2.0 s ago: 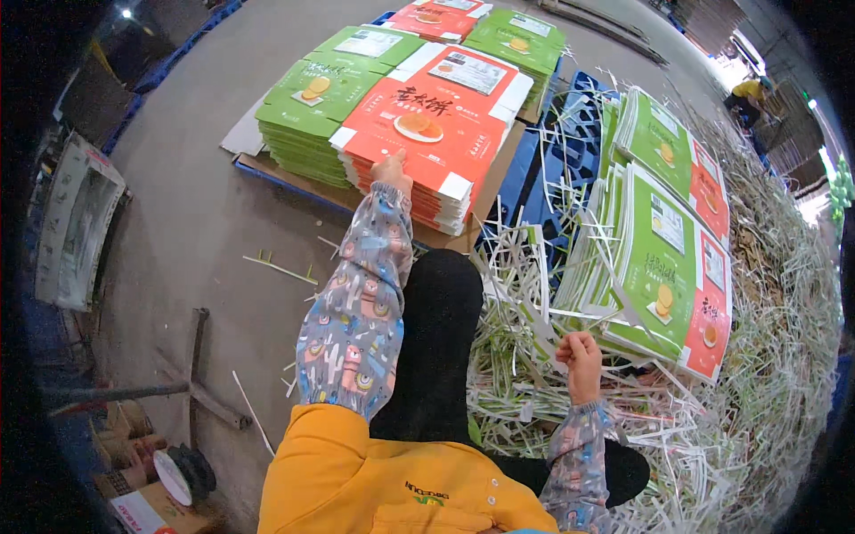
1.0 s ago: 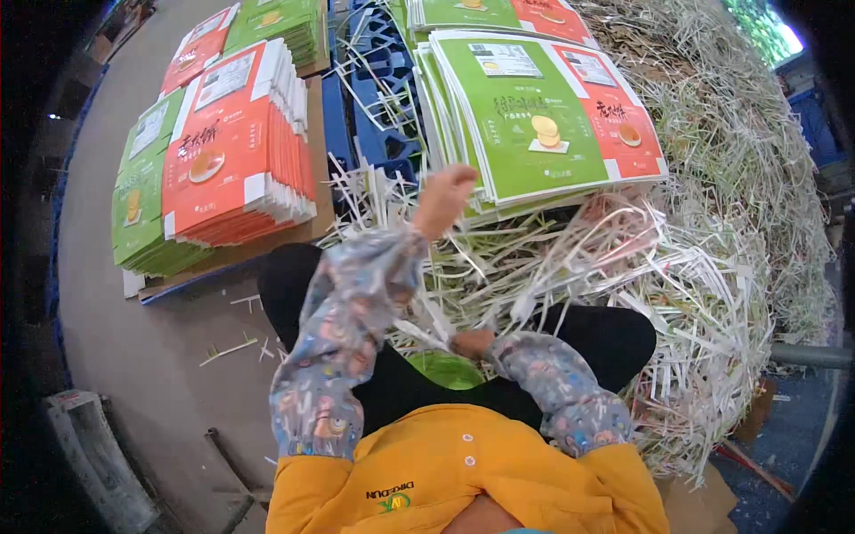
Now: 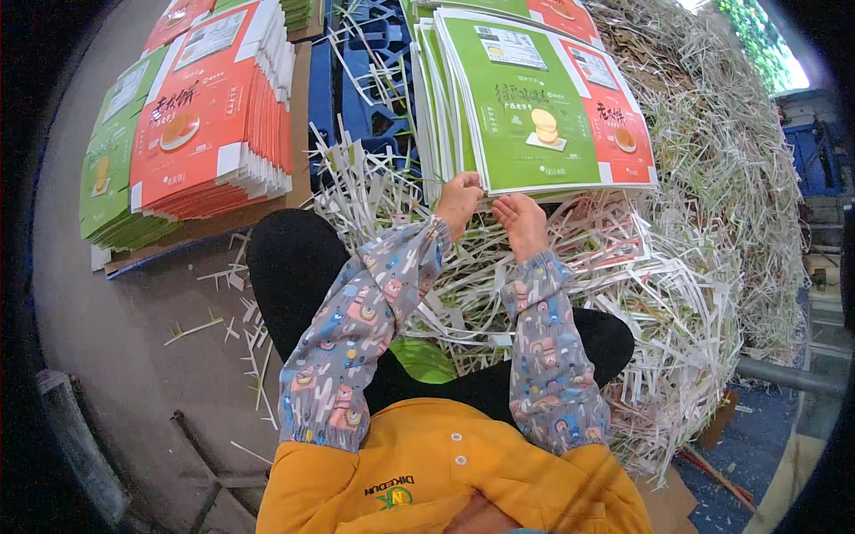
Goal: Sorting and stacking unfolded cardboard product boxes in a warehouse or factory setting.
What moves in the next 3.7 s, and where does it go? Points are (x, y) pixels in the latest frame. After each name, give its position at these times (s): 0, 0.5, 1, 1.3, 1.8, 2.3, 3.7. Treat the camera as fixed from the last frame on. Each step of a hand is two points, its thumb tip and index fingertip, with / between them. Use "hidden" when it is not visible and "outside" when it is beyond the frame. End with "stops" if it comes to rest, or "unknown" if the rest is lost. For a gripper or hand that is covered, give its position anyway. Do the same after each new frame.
green cardboard box blanks: (526, 101) (527, 103) (527, 103) (528, 102) (527, 103) (524, 95) (528, 171)
orange cardboard box blanks: (611, 113) (611, 116) (611, 116) (611, 115) (610, 115) (608, 111) (616, 136)
left hand: (480, 192)/(483, 179) (484, 193)/(484, 179) (486, 191)/(486, 178) (484, 189)/(488, 176) (478, 194)/(486, 183) (484, 199)/(487, 190) (427, 84)/(414, 75)
right hand: (516, 195)/(511, 194) (525, 194)/(516, 192) (524, 194)/(515, 191) (525, 184)/(515, 182) (531, 173)/(526, 170) (524, 183)/(522, 182) (551, 278)/(532, 264)

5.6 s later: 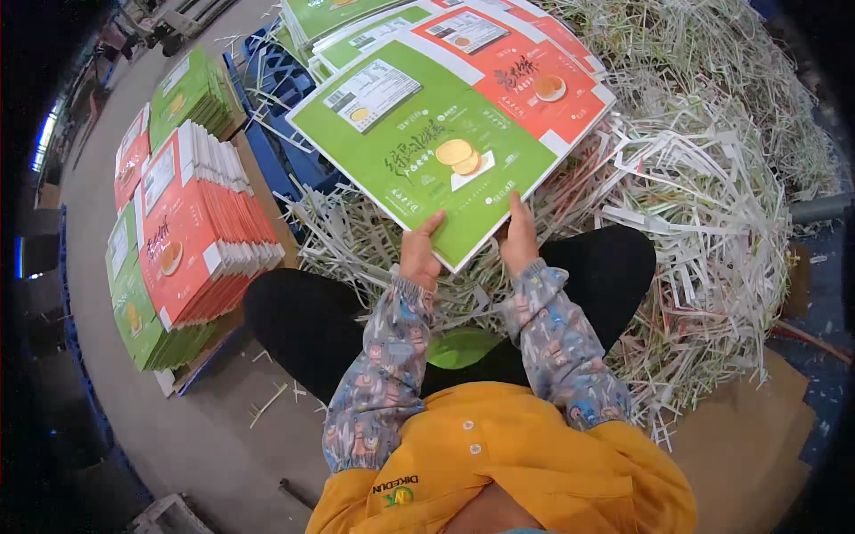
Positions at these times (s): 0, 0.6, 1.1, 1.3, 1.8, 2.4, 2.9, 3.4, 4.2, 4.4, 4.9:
green cardboard box blanks: (419, 140) (431, 127) (418, 119) (404, 126) (421, 131) (431, 144) (441, 140) (452, 144) (463, 140) stops
orange cardboard box blanks: (514, 72) (532, 69) (530, 73) (517, 78) (525, 76) (528, 78) (534, 70) (532, 70) (536, 72) (529, 66) (527, 65)
white and green edge trim: (514, 214) (495, 232) (551, 195) (554, 205) hidden hidden hidden hidden hidden hidden hidden
white and green side trim: (358, 190) (364, 168) (352, 156) (336, 166) (358, 169) (366, 186) (382, 235) (284, 222) hidden hidden hidden
left hand: (439, 213)/(437, 205) (433, 193)/(429, 182) (421, 183)/(422, 171) (406, 193)/(404, 180) (436, 201)/(435, 191) (460, 251)/(461, 255) (398, 256)/(400, 272) (214, 233)/(220, 244) (318, 148)/(323, 162) (303, 125)/(319, 125) (314, 110)/(315, 121)
right hand: (517, 195)/(500, 191) (544, 190)/(531, 198) (546, 213)/(542, 225) (555, 218)/(551, 216) (519, 199)/(497, 201) (498, 201)/(487, 197) (519, 188)/(507, 183) (549, 193)/(534, 187) (562, 186)/(549, 180) (557, 193)/(544, 189) (559, 199)/(548, 197)

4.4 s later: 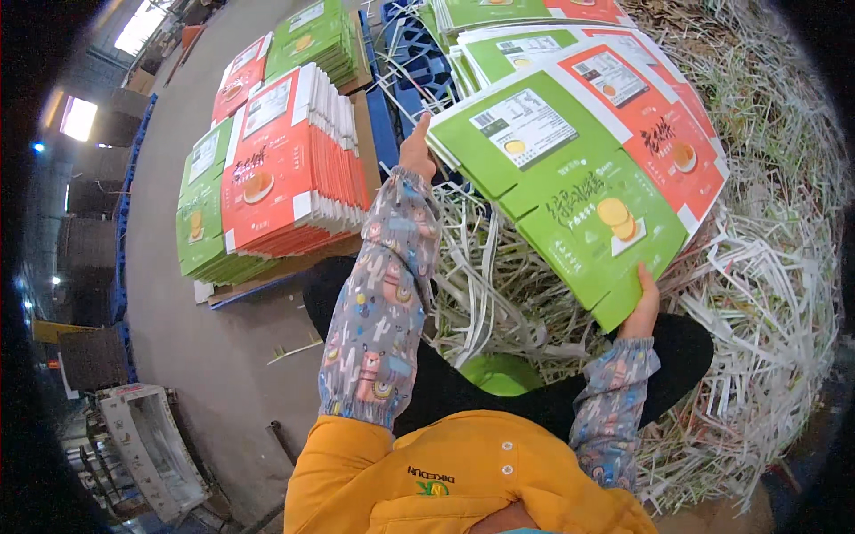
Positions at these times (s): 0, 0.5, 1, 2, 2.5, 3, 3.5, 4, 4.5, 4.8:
green cardboard box blanks: (572, 190) (575, 187) (579, 201) (491, 183) (504, 162) (424, 168) (450, 174) (416, 184) (269, 274) (190, 225)
orange cardboard box blanks: (655, 131) (647, 121) (651, 123) (639, 168) (651, 136) (623, 157) (610, 151) (625, 157) stops
left hand: (424, 114)/(439, 119) (440, 104)/(437, 113) (400, 108)/(377, 90) (442, 243)/(444, 235) (480, 242)/(476, 232) (333, 224)/(343, 203) (378, 241)/(385, 225) (338, 262)/(345, 245) (237, 389)/(224, 344) (184, 354)/(176, 319)
right hand: (645, 265)/(633, 256) (644, 271)/(635, 265) (660, 275)/(646, 264) (662, 236)/(653, 224) (641, 231)/(654, 223) (671, 231)/(665, 228) (557, 153)/(572, 113) (528, 117)/(533, 90) (523, 119)/(543, 91) (524, 147)/(524, 149)

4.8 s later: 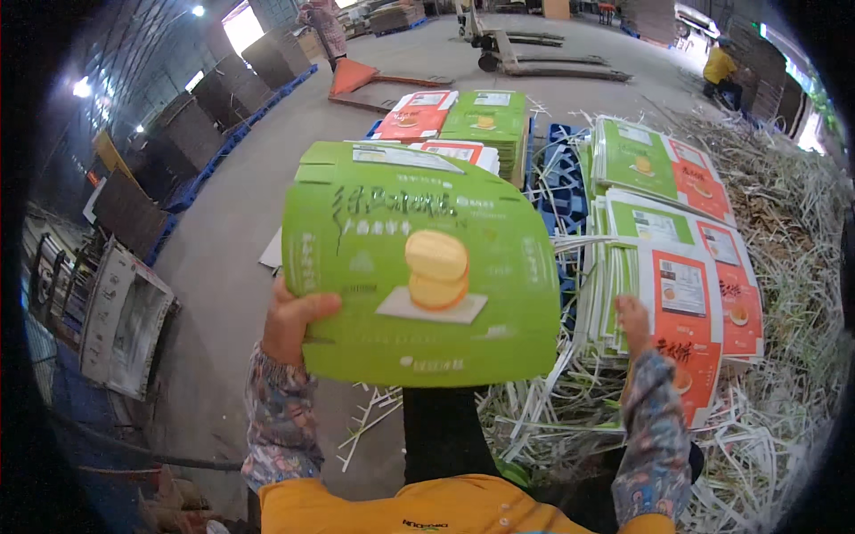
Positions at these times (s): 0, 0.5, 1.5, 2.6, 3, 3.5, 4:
green cardboard box blanks: (417, 220) (599, 222) (621, 344) (636, 334) (623, 364) (655, 351) (677, 363)
left hand: (335, 302)/(340, 271) (531, 262)/(539, 236) (511, 260)/(498, 244) (529, 231)/(528, 233) (583, 331)/(584, 331) (590, 333)/(599, 331) (649, 364)/(658, 379)
right hand: (620, 301)/(618, 303) (597, 398)/(592, 356) (624, 418)/(624, 410) (650, 416)/(650, 407) (631, 438)/(638, 427) (625, 454)/(635, 443) (633, 467)/(646, 455)

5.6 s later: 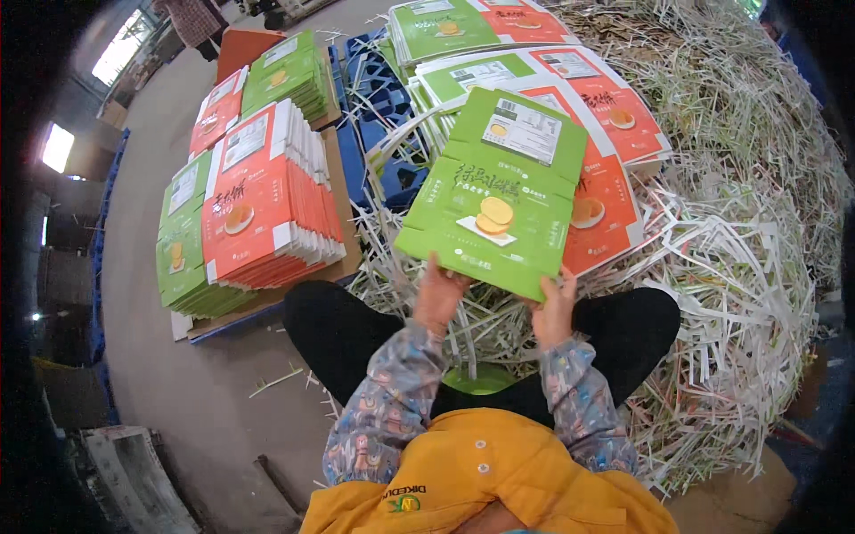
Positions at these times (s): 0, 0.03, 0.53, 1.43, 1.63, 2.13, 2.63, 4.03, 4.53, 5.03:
green cardboard box blanks: (500, 184) (500, 187) (476, 214) (240, 237) (137, 275) (103, 248) (193, 233) (185, 227) stops
orange cardboard box blanks: (594, 187) (594, 187) (594, 187) (594, 187) (594, 187) (594, 187) (594, 187) (594, 187) (532, 177) (551, 180)
left hand: (430, 254)/(449, 247) (443, 254)/(458, 249) (434, 283)/(430, 268) (174, 385)/(169, 351) (98, 391)/(97, 368) (104, 290)/(106, 278) (205, 297)/(191, 289) (218, 299)/(211, 303) (189, 220)/(185, 213) (524, 231)/(519, 225)
right hand: (552, 272)/(556, 261) (544, 276)/(549, 266) (536, 242)/(524, 234) (398, 258)/(372, 262) (401, 276)/(392, 278) (477, 175)/(476, 178) outside (657, 129)/(656, 127) (594, 242)/(601, 245) (580, 253)/(582, 252)

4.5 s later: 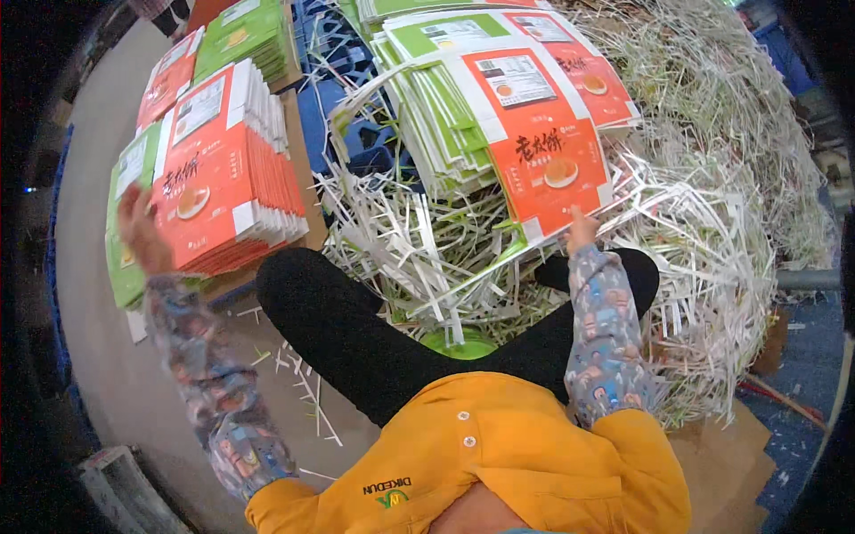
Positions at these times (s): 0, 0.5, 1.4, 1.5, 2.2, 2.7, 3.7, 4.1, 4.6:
orange cardboard box blanks: (537, 138) (538, 140) (528, 156) (525, 154) (532, 150) (539, 135) (526, 141) (515, 135) (522, 137)
white and orange edge trim: hidden hidden hidden hidden (557, 264) (559, 256) (591, 243) (627, 191) (639, 211)
left hand: (147, 194)/(142, 186) (514, 190)/(507, 184) (480, 191)/(473, 195) (483, 192)/(481, 197) (530, 213)/(529, 207) (524, 199)/(525, 192) (517, 202)/(512, 191) (492, 194)/(491, 180) (501, 195)/(498, 185)
right hand: (577, 204)/(582, 207) (565, 214)/(564, 213) (630, 213)/(618, 216) (631, 216)/(620, 219) (623, 217)/(612, 217) (621, 221)/(602, 205) (637, 205)/(628, 200) (637, 199)/(625, 196) (629, 222)/(641, 220)

